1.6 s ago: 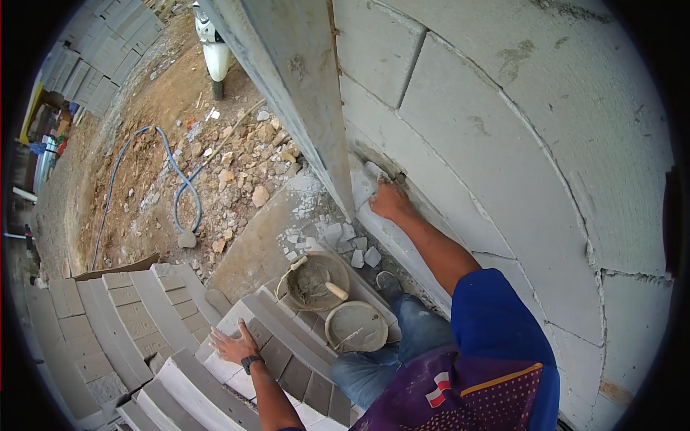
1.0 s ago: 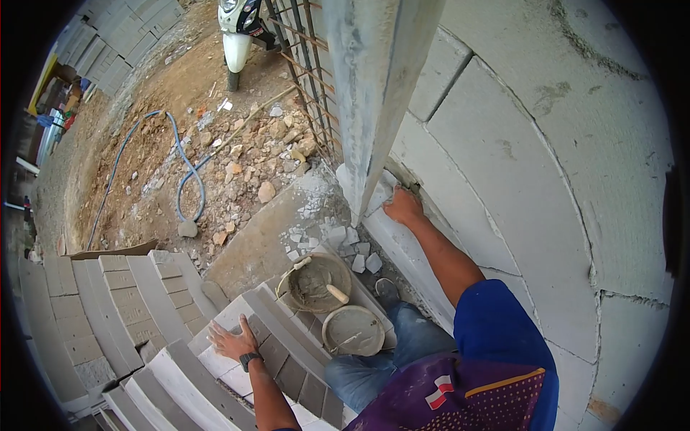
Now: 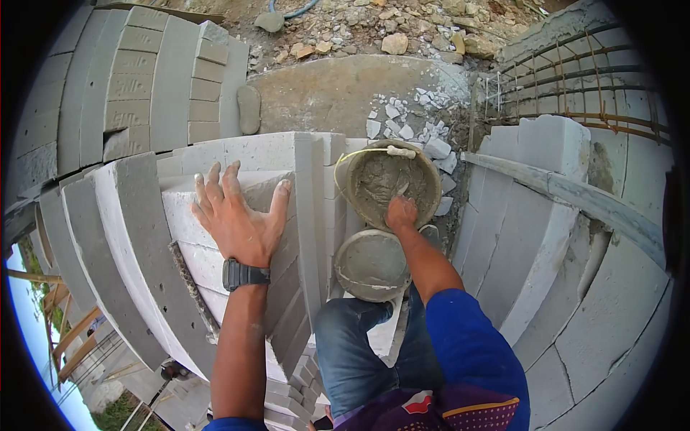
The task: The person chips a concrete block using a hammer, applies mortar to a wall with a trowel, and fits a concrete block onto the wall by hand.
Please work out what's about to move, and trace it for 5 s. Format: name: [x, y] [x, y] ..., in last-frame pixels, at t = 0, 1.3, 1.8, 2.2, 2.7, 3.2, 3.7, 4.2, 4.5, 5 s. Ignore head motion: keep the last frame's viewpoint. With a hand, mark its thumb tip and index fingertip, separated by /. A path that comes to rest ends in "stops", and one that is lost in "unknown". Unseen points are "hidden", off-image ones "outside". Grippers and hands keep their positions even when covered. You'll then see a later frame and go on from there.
wooden-handled masonry trowel: [400, 191] [551, 288] [582, 238] [589, 237] [583, 253] [427, 215] [394, 206] [499, 277] [587, 256] [598, 245]
right hand: [389, 210]/[397, 203] [521, 326]/[535, 311] [556, 259]/[574, 254] [560, 263]/[577, 255] [556, 272]/[573, 270] [426, 240]/[435, 226] [403, 234]/[409, 220] [479, 317]/[486, 301] [552, 283]/[569, 274] [560, 275]/[578, 267]

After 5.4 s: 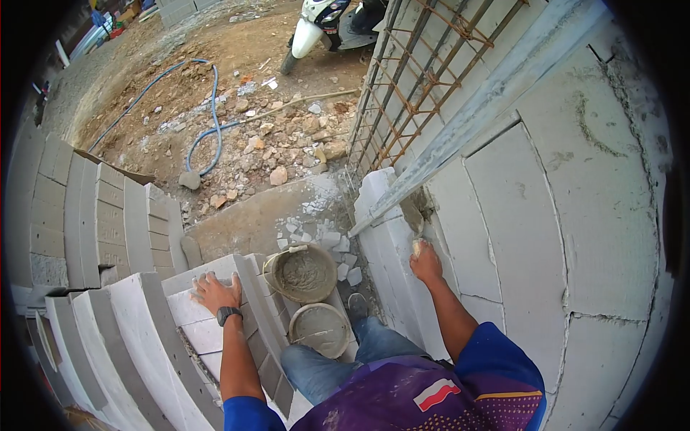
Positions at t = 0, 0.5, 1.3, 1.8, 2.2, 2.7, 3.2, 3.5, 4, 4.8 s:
wooden-handled masonry trowel: [415, 223] [421, 222] [427, 224] [422, 221] [408, 253] [330, 274] [332, 277] [333, 276] [347, 280] [340, 275]
right hand: [413, 257]/[422, 243] [418, 251]/[429, 238] [419, 248]/[434, 237] [419, 249]/[432, 238] [393, 286]/[404, 277] [340, 294]/[341, 283] [339, 295]/[340, 284] [340, 292]/[347, 290] [343, 293]/[348, 287] [347, 296]/[351, 287]

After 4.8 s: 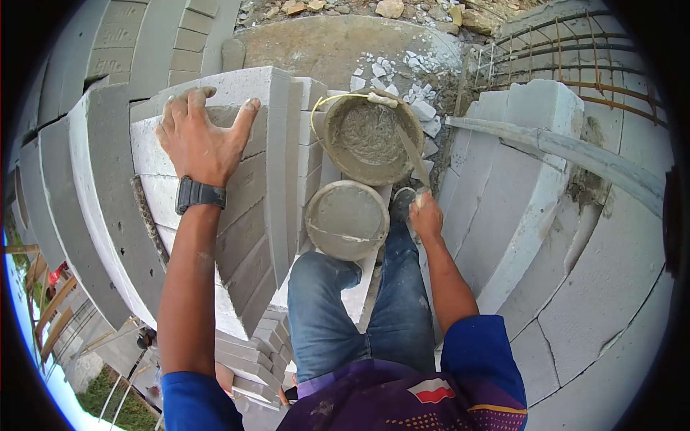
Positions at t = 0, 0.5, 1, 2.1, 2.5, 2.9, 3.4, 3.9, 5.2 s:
wooden-handled masonry trowel: [418, 170] [413, 253] [400, 254] [375, 282] [562, 260] [568, 202] [511, 295] [578, 194] [598, 174]
left hand: [250, 105]/[207, 92] [251, 107]/[211, 87] [248, 232]/[205, 194] [249, 264]/[213, 244] [251, 263]/[211, 239] unknown
right hand: [412, 204]/[423, 194] [395, 277]/[403, 270] [390, 285]/[399, 275] [365, 313]/[366, 306] [523, 274]/[527, 267] [534, 227]/[542, 220] [478, 316]/[496, 308] [553, 219]/[565, 210] [569, 195]/[572, 185]

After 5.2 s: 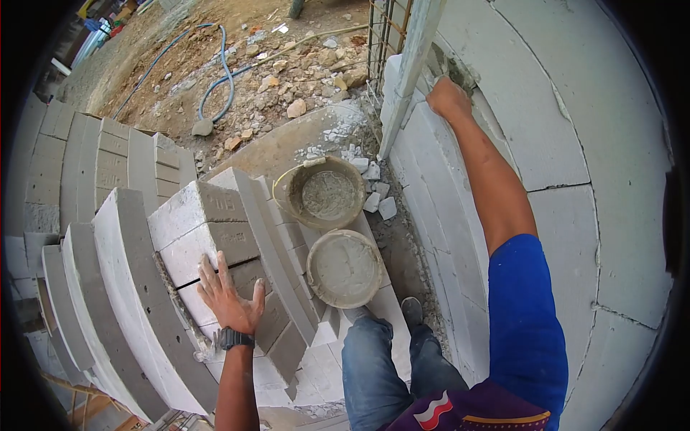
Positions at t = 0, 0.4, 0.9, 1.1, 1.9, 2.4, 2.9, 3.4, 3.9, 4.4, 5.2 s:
wooden-handled masonry trowel: [437, 67] [442, 74] [433, 81] [439, 90] [393, 278] [355, 277] [417, 254] [451, 131] [443, 111] [476, 201] [351, 274]
right hand: [436, 96]/[438, 92] [431, 102]/[438, 101] [433, 82]/[433, 98] [441, 94]/[442, 110] [405, 307]/[411, 294] [356, 293]/[360, 289] [431, 293]/[424, 280] [452, 169]/[462, 159] [450, 118]/[448, 131] [479, 222]/[471, 224] [352, 288]/[355, 287]

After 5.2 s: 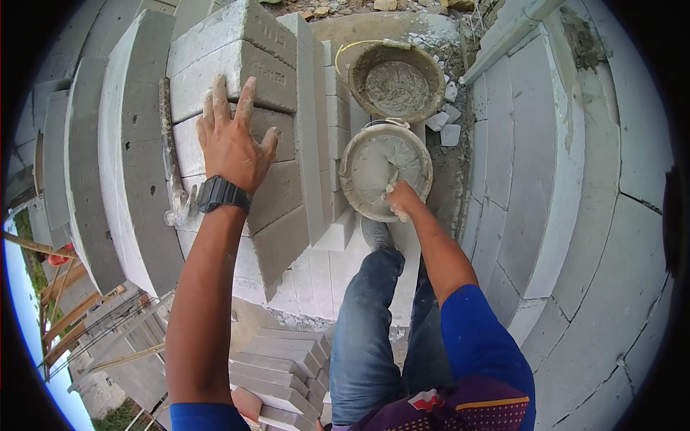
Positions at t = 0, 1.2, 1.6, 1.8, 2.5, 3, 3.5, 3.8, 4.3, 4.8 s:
wooden-handled masonry trowel: [391, 181] [588, 109] [586, 82] [582, 104] [430, 208] [400, 183] [511, 270] [569, 240] [594, 102] [579, 101]
left hand: [265, 132]/[252, 79] [266, 137]/[249, 79] [272, 140]/[255, 93] [274, 142]/[260, 110] [274, 142]/[268, 117] [275, 139]/[273, 116] [275, 141]/[265, 119] stops
right hand: [387, 198]/[390, 198] [572, 139]/[582, 132] [586, 94]/[574, 101] [574, 113]/[560, 121] [410, 254]/[424, 248] [390, 207]/[392, 204] [479, 318]/[497, 301] [544, 275]/[556, 264] [581, 114]/[574, 125] [568, 101]/[554, 115]

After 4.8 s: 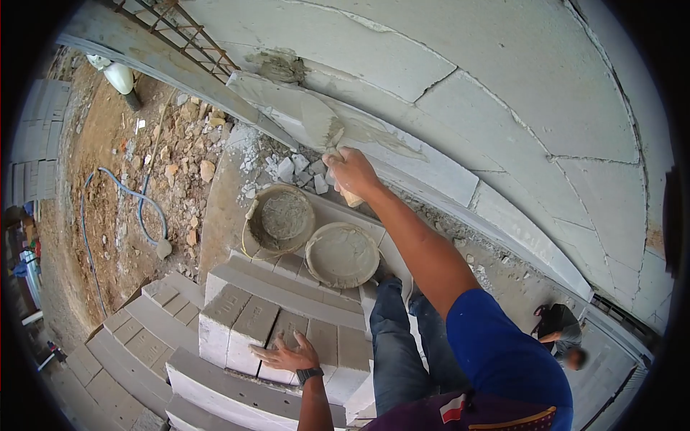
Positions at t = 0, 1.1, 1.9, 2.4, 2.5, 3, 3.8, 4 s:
wooden-handled masonry trowel: [327, 137] [458, 192] [270, 95] [256, 96] [256, 97] [273, 105] [371, 146] [399, 161]
right hand: [325, 156]/[333, 168] [460, 229]/[468, 213] [280, 114]/[285, 99] [262, 102]/[275, 104] [264, 102]/[277, 105] [282, 106]/[295, 112] [382, 156]/[386, 163] [412, 173]/[416, 180]

